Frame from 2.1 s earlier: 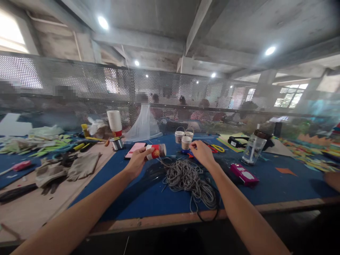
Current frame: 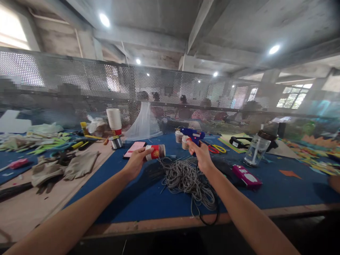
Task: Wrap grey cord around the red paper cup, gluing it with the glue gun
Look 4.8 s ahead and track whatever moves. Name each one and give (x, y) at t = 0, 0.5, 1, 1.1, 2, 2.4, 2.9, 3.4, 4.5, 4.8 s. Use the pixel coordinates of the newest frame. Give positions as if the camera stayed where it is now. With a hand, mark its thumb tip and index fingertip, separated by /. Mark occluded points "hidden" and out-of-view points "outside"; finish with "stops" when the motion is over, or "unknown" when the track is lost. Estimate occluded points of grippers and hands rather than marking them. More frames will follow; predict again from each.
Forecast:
blue glue gun: (193, 137) (181, 147) (178, 152) (178, 152) (176, 154) stops
right hand: (187, 140)/(190, 147) (176, 152)/(174, 155) (171, 156)/(174, 156) (171, 157)/(174, 156) (171, 158)/(176, 157) stops

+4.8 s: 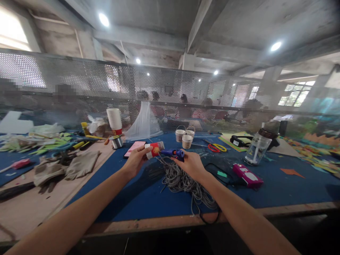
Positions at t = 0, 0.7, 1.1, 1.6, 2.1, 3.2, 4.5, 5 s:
red paper cup: (154, 149) (156, 151) (156, 151) (156, 151) (157, 151) (160, 154) (162, 158) (161, 157)
blue glue gun: (175, 154) (177, 151) (185, 142) (192, 148) (192, 151) (197, 154) stops
left hand: (152, 147)/(152, 146) (153, 148)/(153, 150) (154, 150)/(154, 149) (154, 151)/(154, 148) (154, 151)/(155, 148) (158, 153)/(159, 152) (160, 158)/(162, 156) (160, 157)/(161, 155)
right hand: (171, 159)/(177, 157) (172, 155)/(176, 157) (181, 145)/(182, 151) (188, 150)/(193, 157) (191, 149)/(195, 148) (169, 149)/(168, 151) stops

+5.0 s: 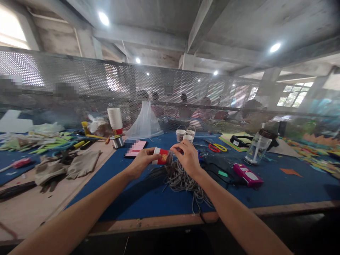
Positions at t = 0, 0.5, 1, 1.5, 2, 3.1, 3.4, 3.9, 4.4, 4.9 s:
right hand: (170, 149)/(170, 149) (171, 149)/(171, 150) (170, 149)/(171, 150) (170, 150)/(170, 150) (170, 149)/(170, 150) (170, 149)/(171, 150) (170, 149)/(171, 151) (170, 150)/(170, 151) (174, 145)/(172, 145) (165, 156)/(167, 145)

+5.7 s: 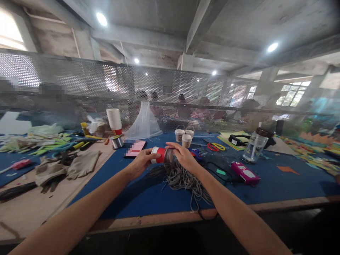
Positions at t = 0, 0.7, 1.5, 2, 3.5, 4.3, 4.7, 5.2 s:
red paper cup: (161, 155) (159, 153) (156, 149) (157, 149) (157, 150) (158, 150) (158, 150) (161, 153)
blue glue gun: (195, 152) (195, 152) (193, 151) (194, 148) (185, 147) (182, 151) (181, 152) (184, 147)
left hand: (160, 155)/(160, 153) (157, 152)/(157, 151) (155, 150)/(154, 148) (155, 151)/(155, 148) (156, 151)/(157, 148) (156, 152)/(157, 147) (156, 151)/(157, 148) (157, 152)/(159, 150)
right hand: (173, 151)/(164, 144) (174, 150)/(171, 149) (193, 154)/(198, 157) (194, 151)/(195, 156) (184, 151)/(184, 147) (177, 155)/(178, 155) (174, 156)/(178, 156) (176, 153)/(177, 153)

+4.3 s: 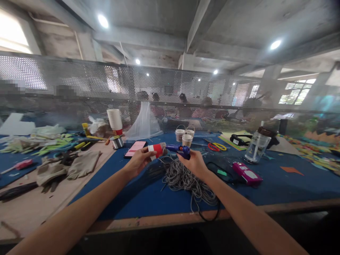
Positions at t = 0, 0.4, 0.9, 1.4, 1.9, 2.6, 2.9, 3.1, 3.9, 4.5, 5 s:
right hand: (176, 155)/(177, 155) (174, 157)/(178, 156) (175, 153)/(176, 154) (174, 155)/(172, 154) (174, 154)/(173, 156) (174, 155)/(179, 162) (174, 156)/(179, 160) stops

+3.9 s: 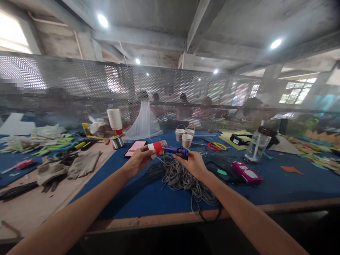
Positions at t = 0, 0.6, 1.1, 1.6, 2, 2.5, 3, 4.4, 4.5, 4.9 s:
blue glue gun: (178, 152) (179, 151) (179, 151) (179, 151) (179, 151) (179, 151) (179, 152) (179, 152) (180, 150) (188, 141)
right hand: (173, 156)/(179, 157) (173, 156)/(179, 156) (174, 156)/(179, 157) (174, 156)/(179, 157) (174, 156)/(179, 157) (174, 156)/(179, 157) (175, 156)/(179, 157) (174, 156)/(178, 158) (174, 156)/(178, 156) (186, 143)/(185, 148)

